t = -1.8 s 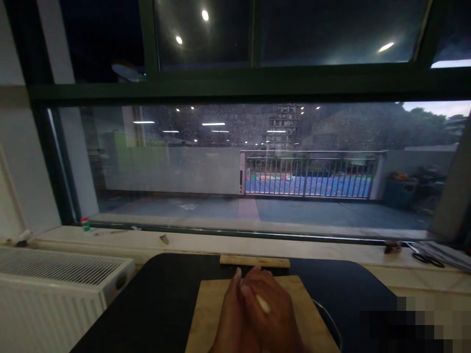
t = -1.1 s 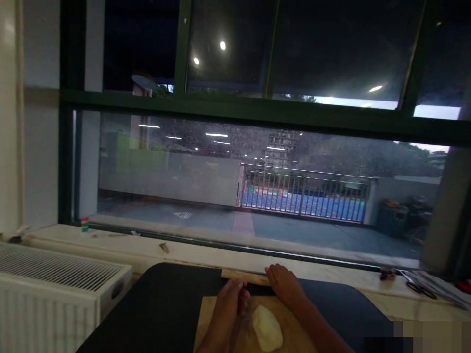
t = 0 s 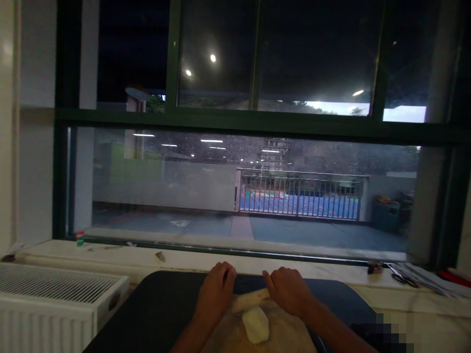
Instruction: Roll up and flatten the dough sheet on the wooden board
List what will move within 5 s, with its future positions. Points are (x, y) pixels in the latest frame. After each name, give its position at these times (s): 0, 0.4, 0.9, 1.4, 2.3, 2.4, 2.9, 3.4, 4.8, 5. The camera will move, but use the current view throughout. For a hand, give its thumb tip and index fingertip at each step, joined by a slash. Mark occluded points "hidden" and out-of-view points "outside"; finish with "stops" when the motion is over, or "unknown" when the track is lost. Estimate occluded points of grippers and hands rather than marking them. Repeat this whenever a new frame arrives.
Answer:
wooden rolling pin: (252, 299) (249, 317) (251, 333) (250, 306) (252, 311) (254, 317) (259, 344) (254, 317) (262, 351) outside
left hand: (231, 271)/(234, 279) (229, 302)/(235, 297) (230, 315)/(235, 301) (228, 302)/(233, 298) (232, 305)/(237, 297) (232, 305)/(239, 296) (237, 338)/(242, 315) (237, 294)/(236, 297) (236, 346)/(246, 323) (243, 340)/(250, 319)
right hand: (266, 272)/(274, 288) (266, 291)/(265, 298) (268, 317)/(267, 322) (268, 294)/(266, 297) (268, 288)/(268, 299) (270, 296)/(267, 297) (281, 337)/(270, 332) (267, 291)/(269, 305) (286, 351)/(278, 345) (288, 351)/(279, 343)

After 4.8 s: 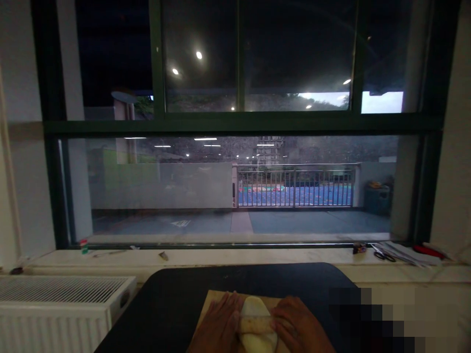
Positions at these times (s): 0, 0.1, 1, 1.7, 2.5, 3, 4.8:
wooden rolling pin: (257, 325) (260, 330) (247, 283) (245, 292) (251, 291) (252, 298) (252, 300)
right hand: (276, 321)/(270, 318) (279, 322)/(271, 317) (260, 258)/(261, 270) (259, 272)/(262, 285) (263, 267)/(264, 273) (266, 277)/(262, 275) unknown

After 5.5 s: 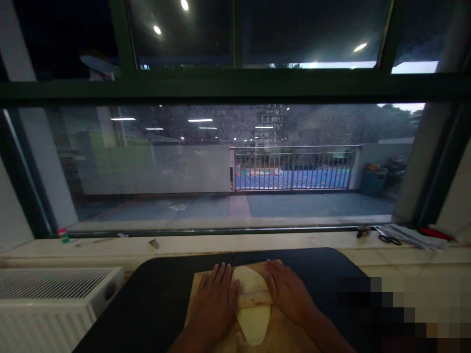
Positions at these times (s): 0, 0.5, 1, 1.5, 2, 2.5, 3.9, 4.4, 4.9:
wooden rolling pin: (254, 299) (256, 324) (256, 316) (246, 281) (249, 286) (256, 298) (256, 351) (250, 288) (243, 276)
left hand: (235, 286)/(234, 272) (241, 338)/(238, 302) (242, 317)/(237, 288) (232, 263)/(235, 255) (228, 268)/(235, 260) (240, 290)/(235, 272) outside/(246, 348) (227, 305)/(237, 284) (223, 283)/(229, 274)
right hand: (268, 275)/(264, 268) (278, 312)/(271, 290) (271, 298)/(265, 284) (257, 253)/(260, 257) (258, 251)/(259, 257) (268, 274)/(262, 267) outside/(281, 334) (267, 259)/(265, 271) unknown

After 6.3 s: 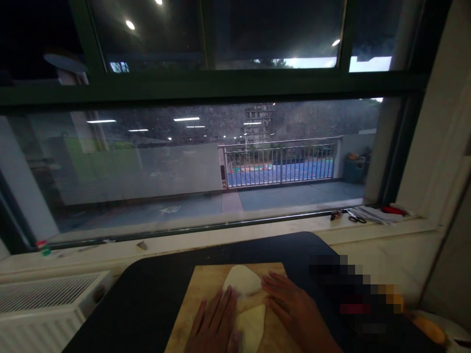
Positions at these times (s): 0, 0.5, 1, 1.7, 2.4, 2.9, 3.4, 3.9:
wooden rolling pin: (249, 301) (249, 307) (251, 324) outside (243, 281) (240, 275) (234, 270) (240, 279)
left hand: (232, 326)/(238, 296) (224, 294)/(232, 274) (228, 308)/(230, 285) outside/(239, 333) (223, 300)/(230, 280) (224, 269)/(228, 262) (220, 244)/(221, 250) (224, 270)/(224, 258)
right hand: (267, 299)/(259, 285) (262, 270)/(258, 262) (268, 288)/(261, 277) outside/(273, 321) (253, 253)/(255, 261) (252, 254)/(251, 258) (245, 246)/(251, 254) (253, 259)/(250, 256)

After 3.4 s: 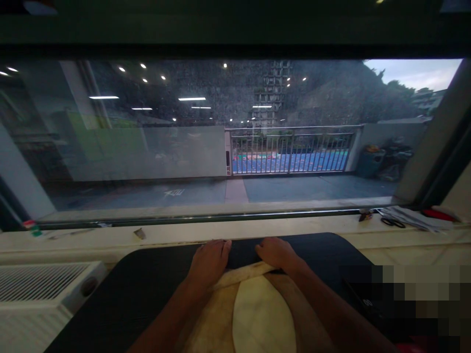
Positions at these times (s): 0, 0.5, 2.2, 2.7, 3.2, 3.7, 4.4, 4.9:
wooden rolling pin: (244, 274) (254, 290) (247, 265) (252, 288) (267, 304) (280, 335) (286, 347) (264, 293)
left hand: (228, 242)/(229, 247) (234, 278)/(234, 260) (237, 242)/(230, 257) (240, 258)/(238, 268) (247, 282)/(241, 263) outside/(260, 308) outside/(269, 327) (246, 269)/(246, 268)
right hand: (257, 246)/(263, 254) (271, 266)/(265, 259) (253, 236)/(262, 249) (256, 247)/(267, 262) (279, 271)/(278, 279) (304, 337)/(292, 298) outside/(294, 313) (275, 264)/(277, 274)

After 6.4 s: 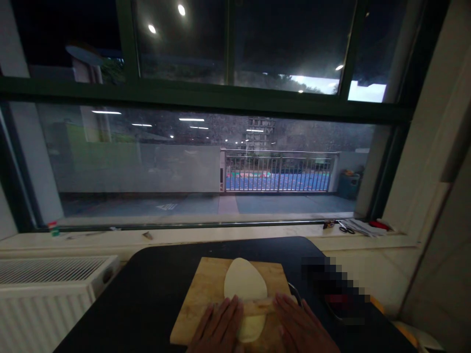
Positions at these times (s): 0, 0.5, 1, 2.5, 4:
wooden rolling pin: (255, 307) (249, 283) (242, 271) (252, 290) (257, 302)
left hand: (238, 340)/(245, 309) (236, 275)/(236, 261) (232, 256)/(232, 254) (240, 298)/(241, 274) (241, 333)/(247, 295)
right hand: (280, 331)/(269, 305) (260, 270)/(256, 264) (252, 248)/(250, 246) (268, 288)/(262, 272) (279, 308)/(269, 285)

